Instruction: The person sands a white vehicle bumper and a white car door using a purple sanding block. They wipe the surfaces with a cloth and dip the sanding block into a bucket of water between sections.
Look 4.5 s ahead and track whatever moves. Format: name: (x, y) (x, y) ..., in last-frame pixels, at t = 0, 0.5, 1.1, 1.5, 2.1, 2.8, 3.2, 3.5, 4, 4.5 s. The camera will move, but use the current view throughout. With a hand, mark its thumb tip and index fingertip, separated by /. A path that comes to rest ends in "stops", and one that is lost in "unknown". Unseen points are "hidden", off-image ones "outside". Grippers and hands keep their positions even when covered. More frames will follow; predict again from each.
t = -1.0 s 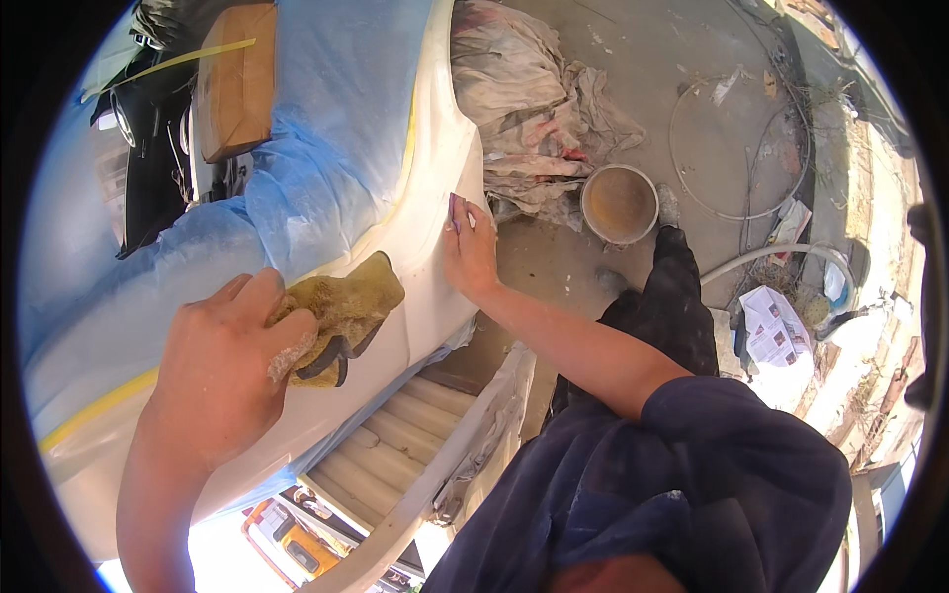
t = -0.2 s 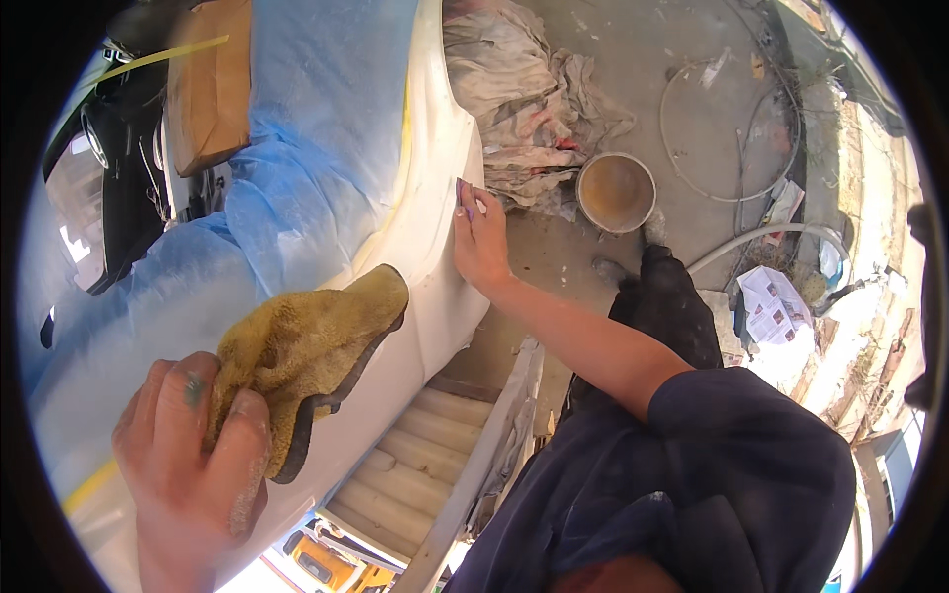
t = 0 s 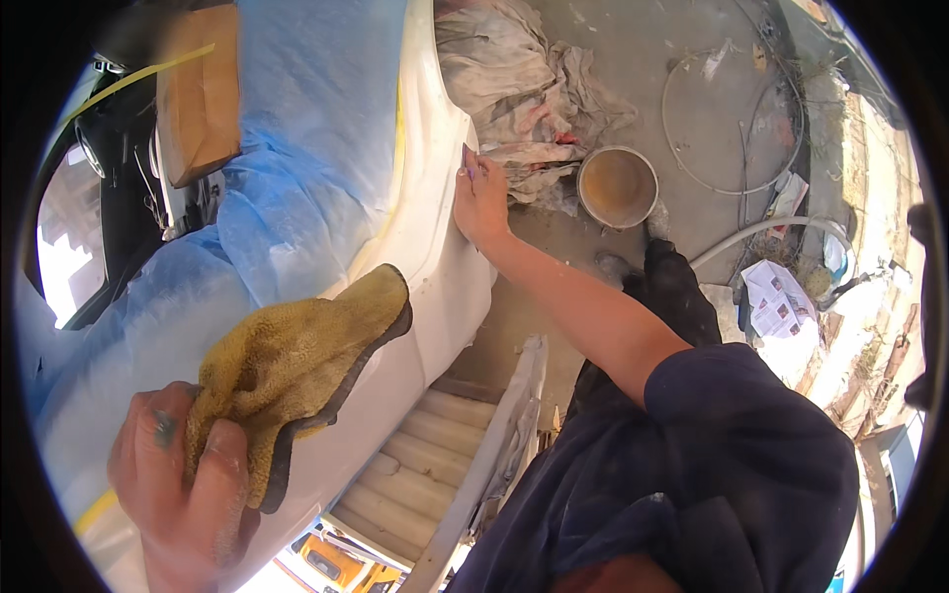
yellow cloth with dark edging: (291, 368) (273, 350) (273, 341) (264, 339) (266, 340) (265, 335) (271, 326) (274, 336) (281, 326) (278, 337)
purple sanding block: (467, 162) (462, 188) (470, 158) (462, 187) (479, 146) (482, 148) (482, 147) (465, 187) (485, 139) (472, 155)
left hand: (237, 458)/(217, 435) (224, 424)/(197, 406) (222, 418)/(197, 403) (210, 408)/(187, 394) (219, 414)/(190, 393) (207, 406)/(180, 389) (216, 402)/(183, 382) (228, 411)/(195, 387) (235, 407)/(201, 381) (238, 410)/(202, 388)
right hand: (460, 178)/(471, 154) (460, 197)/(466, 171) (465, 172)/(471, 150) (461, 189)/(467, 166) (471, 156)/(479, 139) (475, 156)/(481, 138) (472, 164)/(478, 140) (463, 189)/(467, 165) (476, 146)/(479, 132) (470, 161)/(474, 144)

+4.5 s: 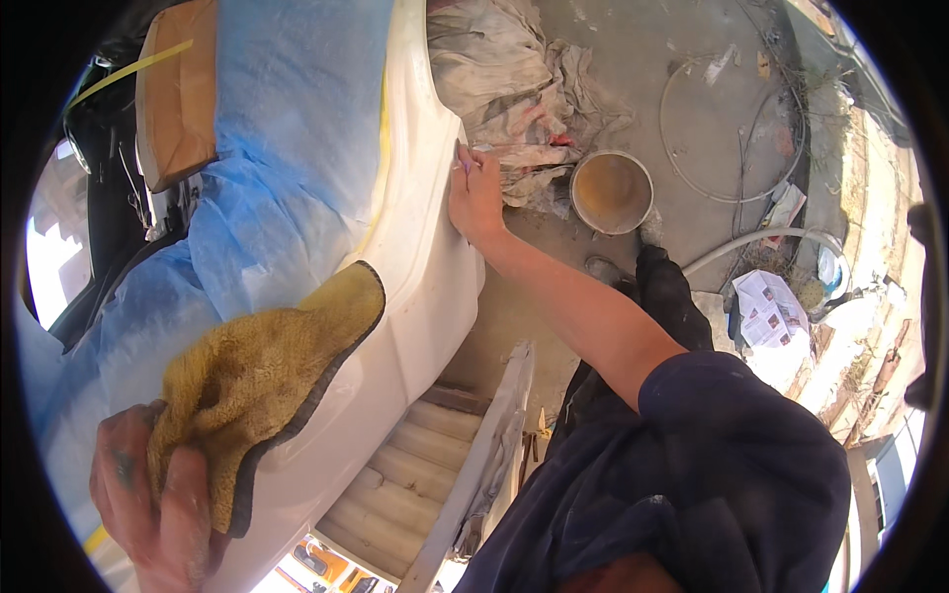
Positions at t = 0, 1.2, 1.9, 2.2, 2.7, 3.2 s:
yellow cloth with dark edging: (249, 381) (255, 377) (256, 379) (252, 373) (254, 364) (265, 368)
purple sanding block: (461, 159) (471, 159) (445, 193) (439, 216) (456, 155) (570, 206)
left hand: (216, 455)/(177, 445) (219, 458)/(181, 444) (222, 456)/(181, 443) (210, 455)/(177, 443) (200, 438)/(180, 434) (175, 430)/(182, 416)
right hand: (458, 166)/(463, 147) (466, 175)/(473, 148) (441, 217)/(453, 185) (433, 237)/(444, 204) (446, 190)/(457, 164) (562, 225)/(559, 212)

